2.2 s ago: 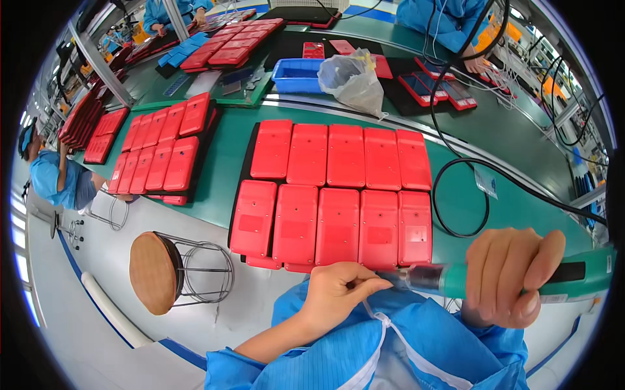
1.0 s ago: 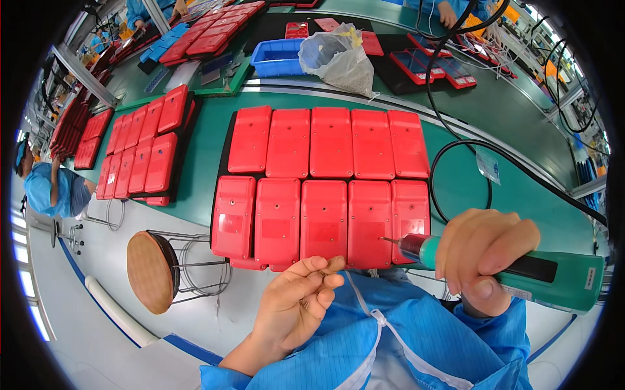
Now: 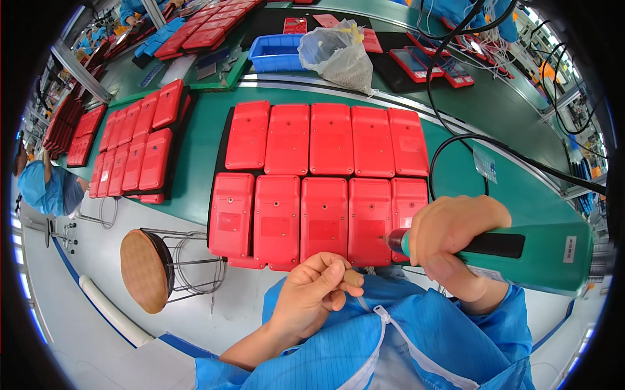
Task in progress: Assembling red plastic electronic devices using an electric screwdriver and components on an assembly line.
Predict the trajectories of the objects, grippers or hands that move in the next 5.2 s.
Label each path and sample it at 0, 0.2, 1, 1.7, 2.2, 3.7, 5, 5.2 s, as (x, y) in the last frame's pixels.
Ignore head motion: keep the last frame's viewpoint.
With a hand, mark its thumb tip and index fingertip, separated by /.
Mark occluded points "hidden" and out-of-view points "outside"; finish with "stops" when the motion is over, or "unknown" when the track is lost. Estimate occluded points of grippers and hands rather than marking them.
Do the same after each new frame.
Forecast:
green electric screwdriver: (498, 253) (497, 256) (531, 302) (531, 304) (534, 260) (524, 265) (530, 239) (529, 236)
left hand: (334, 261)/(348, 264) (345, 262)/(358, 270) (361, 262)/(373, 276) (379, 271)/(383, 293) (397, 258)/(412, 275) (392, 251)/(411, 271) (390, 247)/(411, 269) (389, 246)/(411, 268)
right hand: (416, 264)/(448, 250) (417, 261)/(445, 255) (526, 342)/(539, 313) (521, 346)/(534, 321) (510, 275)/(517, 259) (495, 298)/(512, 275) (523, 263)/(529, 238) unknown

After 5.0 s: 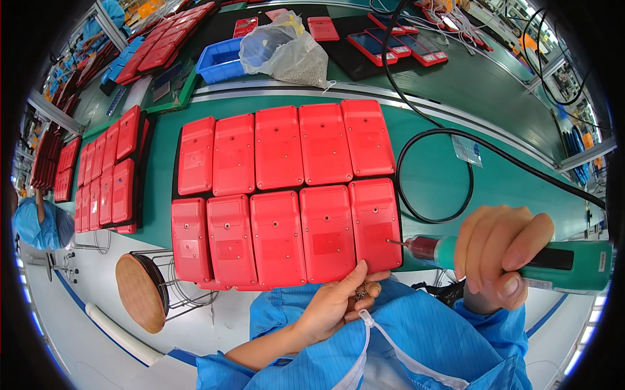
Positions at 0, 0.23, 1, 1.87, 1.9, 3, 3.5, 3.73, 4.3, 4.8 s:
green electric screwdriver: (518, 261) (516, 259) (509, 251) (497, 170) (493, 166) (465, 165) (465, 167) (470, 168) (480, 174) (484, 186)
stacked black trays of red devices: (105, 172) (105, 172) (105, 172) (105, 172) (105, 172) (105, 172) (101, 176) (89, 178) (74, 175) (74, 175)
left hand: (358, 257)/(388, 275) (357, 256)/(388, 274) (360, 255)/(388, 273) (201, 108)/(213, 102) (207, 83)/(219, 79) (169, 140)/(165, 121) (147, 172)/(147, 150) (123, 184)/(126, 165) (103, 184)/(106, 169) (181, 224)/(173, 204)

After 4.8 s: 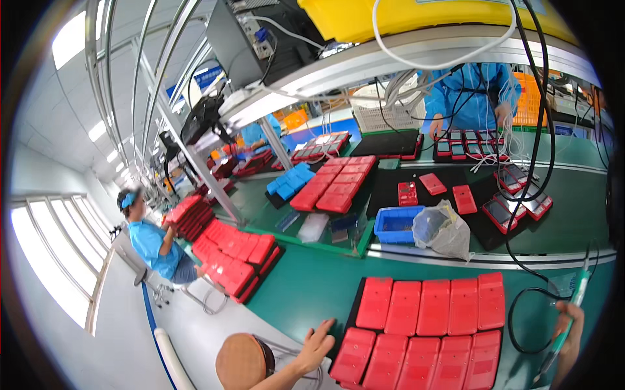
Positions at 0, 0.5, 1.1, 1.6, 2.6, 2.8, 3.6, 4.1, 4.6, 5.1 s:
green electric screwdriver: (569, 317) (521, 351) (553, 354) (544, 343) (461, 327) (502, 320) hidden hidden hidden hidden
black tray of red devices: (426, 335) (429, 336) (474, 342) (436, 338) (326, 296) (323, 302) (379, 277) stops
left hand: (335, 339)/(330, 322) (356, 352)/(352, 327) (403, 365)/(400, 339) (358, 351)/(355, 329) (311, 316)/(302, 295) (349, 356)/(348, 334) (389, 228)/(386, 225) (386, 227)/(384, 224) (381, 206)/(381, 203) (377, 204)/(378, 203)
right hand: (571, 302)/(562, 304) (507, 365)/(506, 360) (542, 362)/(541, 359) (534, 348)/(530, 334) (447, 334)/(437, 312) (494, 339)/(473, 327) unknown

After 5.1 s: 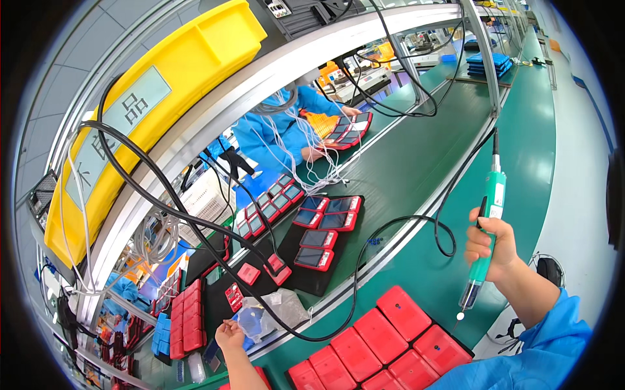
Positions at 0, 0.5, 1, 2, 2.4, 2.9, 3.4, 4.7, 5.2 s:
green electric screwdriver: (487, 229) (455, 250) (448, 251) (446, 259) (442, 262) (441, 259) (455, 259) (443, 312) (438, 316)
left hand: (222, 321)/(222, 320) (216, 324)/(218, 319) (273, 384)/(281, 371) (357, 354)/(375, 358) (369, 350)/(384, 348) (379, 351)/(390, 356) (398, 343)/(408, 347) (412, 366)/(408, 365) (421, 371)/(416, 364)
right hand: (484, 218)/(477, 217) (452, 232)/(446, 231) (444, 237)/(439, 238) (442, 251)/(436, 248) (440, 252)/(433, 249) (435, 248)/(434, 249) (454, 226)/(440, 224) (447, 312)/(441, 294) (447, 323)/(447, 304)

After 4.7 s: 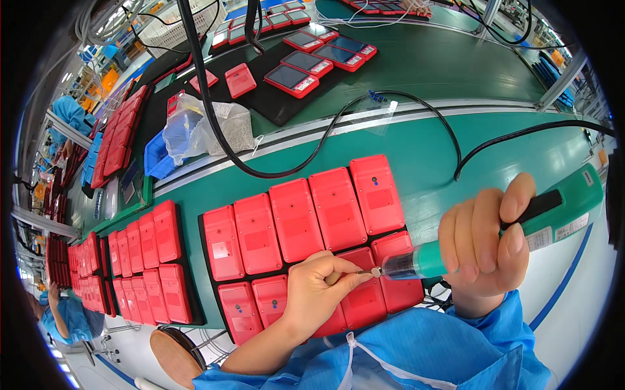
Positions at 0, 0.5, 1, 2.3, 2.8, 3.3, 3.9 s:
green electric screwdriver: (508, 232) (502, 233) (487, 182) (504, 184) (483, 178) (483, 174) (475, 166)
left hand: (365, 276)/(359, 271) (369, 287)/(366, 274) (319, 249)/(337, 242) (330, 250)/(342, 251) (322, 246)/(347, 250) (334, 254)/(351, 245) (318, 246)/(335, 263)
right hand: (525, 236)/(510, 202) (523, 256)/(522, 224) (455, 186)/(469, 161) (460, 182)/(475, 157) (437, 181)/(451, 157) (438, 176)/(451, 153) (433, 170)/(443, 148)

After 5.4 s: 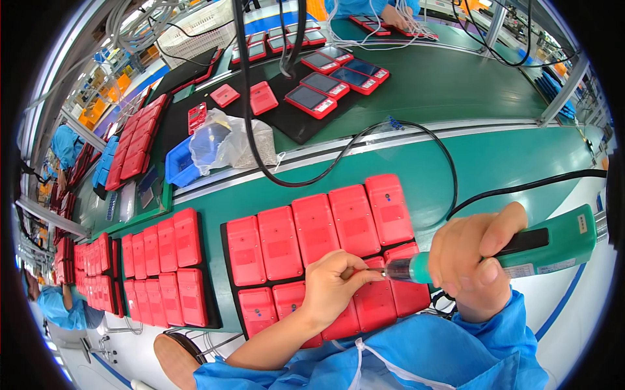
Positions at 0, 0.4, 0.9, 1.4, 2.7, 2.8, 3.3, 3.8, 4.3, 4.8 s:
green electric screwdriver: (498, 253) (484, 236) (451, 208) (488, 257) (442, 213) (437, 211) (429, 196) (419, 286) (403, 293) (399, 297)
left hand: (373, 275)/(365, 270) (346, 251)/(342, 242) (319, 251)/(332, 248) (350, 251)/(365, 263) (329, 274)/(338, 279) (333, 280)/(338, 284) (337, 285)/(331, 283) (340, 284)/(332, 278) (331, 283)/(330, 277) (331, 285)/(329, 278)
right hand: (479, 270)/(498, 233) (476, 241)/(481, 215) (396, 213)/(412, 194) (495, 280)/(506, 223) (379, 225)/(391, 204) (375, 223)/(388, 204) (365, 206)/(381, 195) (389, 309)/(414, 274) (372, 326)/(394, 292) (371, 331)/(398, 291)

